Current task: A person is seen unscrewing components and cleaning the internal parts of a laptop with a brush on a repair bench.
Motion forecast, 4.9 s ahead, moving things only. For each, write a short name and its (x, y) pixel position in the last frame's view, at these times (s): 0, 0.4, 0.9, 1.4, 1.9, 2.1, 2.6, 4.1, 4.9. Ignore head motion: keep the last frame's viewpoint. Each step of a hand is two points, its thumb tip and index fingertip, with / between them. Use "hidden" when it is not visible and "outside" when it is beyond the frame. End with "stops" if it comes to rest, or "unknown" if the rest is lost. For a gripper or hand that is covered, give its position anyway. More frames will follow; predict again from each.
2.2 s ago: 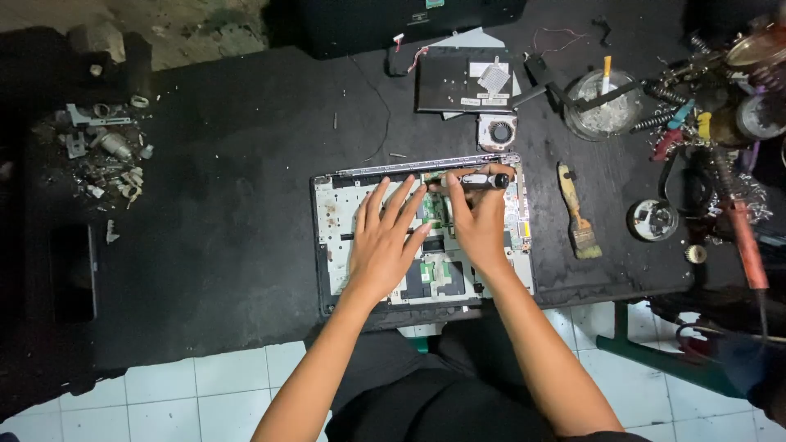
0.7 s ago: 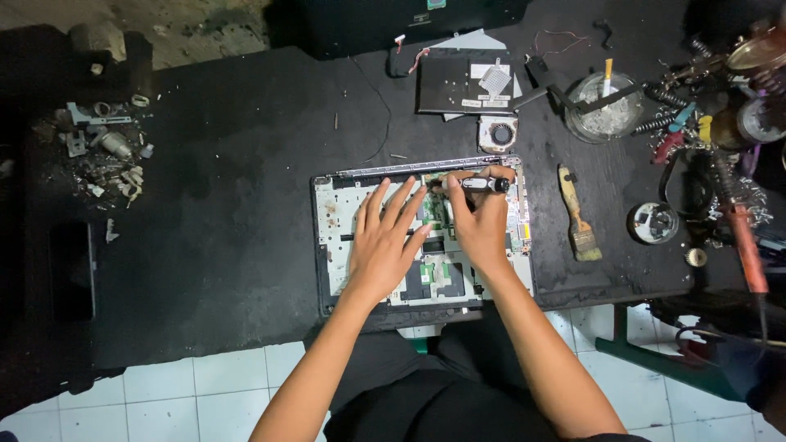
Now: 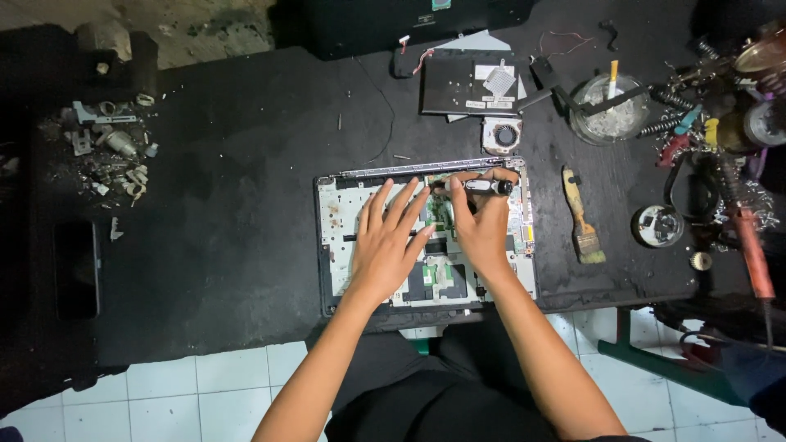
black and silver screwdriver: (483, 185) (485, 185) (484, 184) (526, 192) (581, 252) (575, 255) (561, 229) (490, 184) (490, 184)
right hand: (453, 178)/(474, 178) (452, 178)/(474, 178) (454, 179)/(476, 177) (499, 176)/(526, 186) (576, 245)/(587, 244) (571, 247)/(577, 247) (544, 239)/(570, 222) (467, 183)/(472, 180) (468, 181)/(474, 179)

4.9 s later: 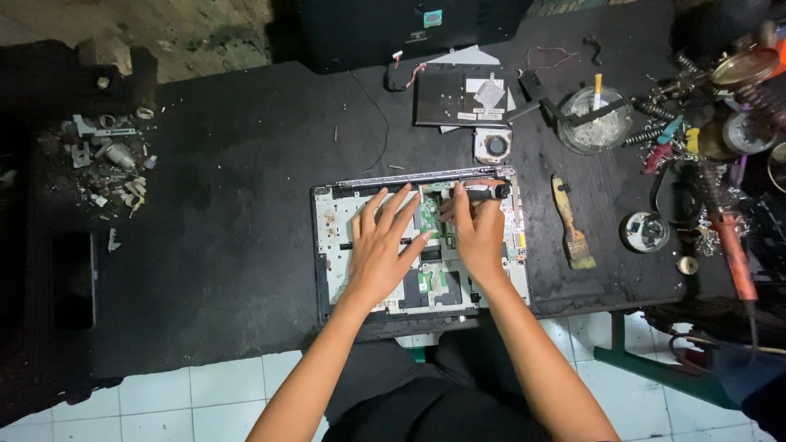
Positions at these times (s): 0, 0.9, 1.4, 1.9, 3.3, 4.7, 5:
black and silver screwdriver: (481, 193) (554, 209) (537, 240) stops
wooden-handled paintbrush: (570, 226) (570, 226) (570, 226) (566, 219) (461, 185) (573, 238) (484, 195)
right hand: (460, 190)/(466, 188) (555, 196)/(546, 200) (517, 242)/(551, 219) (554, 238)/(587, 243) (451, 189)/(452, 186) (572, 234)/(565, 225) (477, 195)/(473, 185)

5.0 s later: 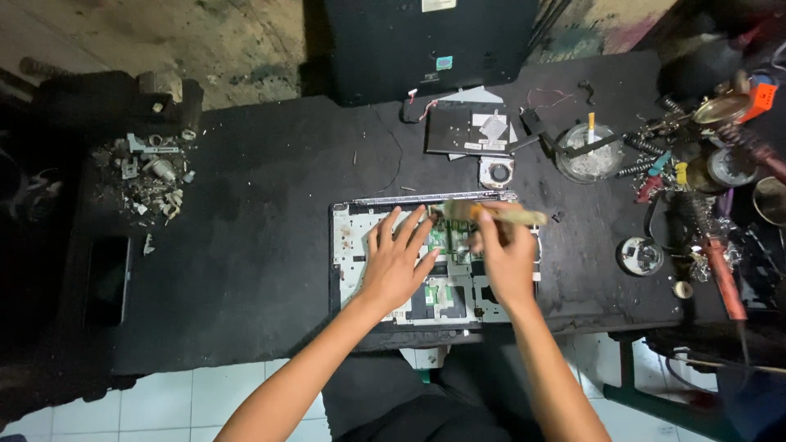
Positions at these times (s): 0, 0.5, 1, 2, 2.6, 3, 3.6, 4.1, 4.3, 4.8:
wooden-handled paintbrush: (489, 214) (470, 213) (472, 208) (472, 208) (576, 233) (589, 253) stops
left hand: (437, 251)/(431, 222) (438, 251)/(424, 225) (439, 251)/(425, 227) (439, 249)/(426, 226) (437, 250)/(432, 219) (437, 252)/(433, 220) (431, 216)/(430, 214) (434, 220)/(440, 210) stops
right hand: (482, 214)/(479, 206) (459, 212)/(457, 209) (461, 208)/(457, 212) (459, 207)/(456, 210) (565, 228)/(563, 228) (578, 250)/(578, 253) (576, 251)/(582, 264) stops

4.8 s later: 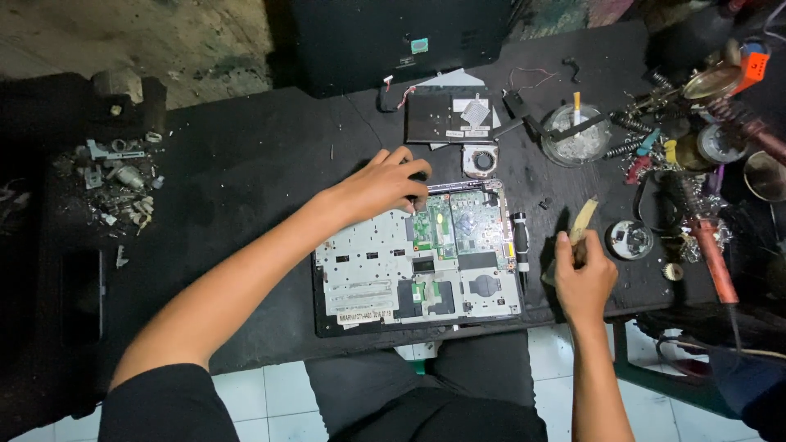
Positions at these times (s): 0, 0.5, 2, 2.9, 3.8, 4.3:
left hand: (419, 218)/(408, 206) (415, 205)/(414, 198) (416, 206)/(404, 222) (404, 212)/(403, 212) (412, 208)/(408, 212) (419, 205)/(408, 212)

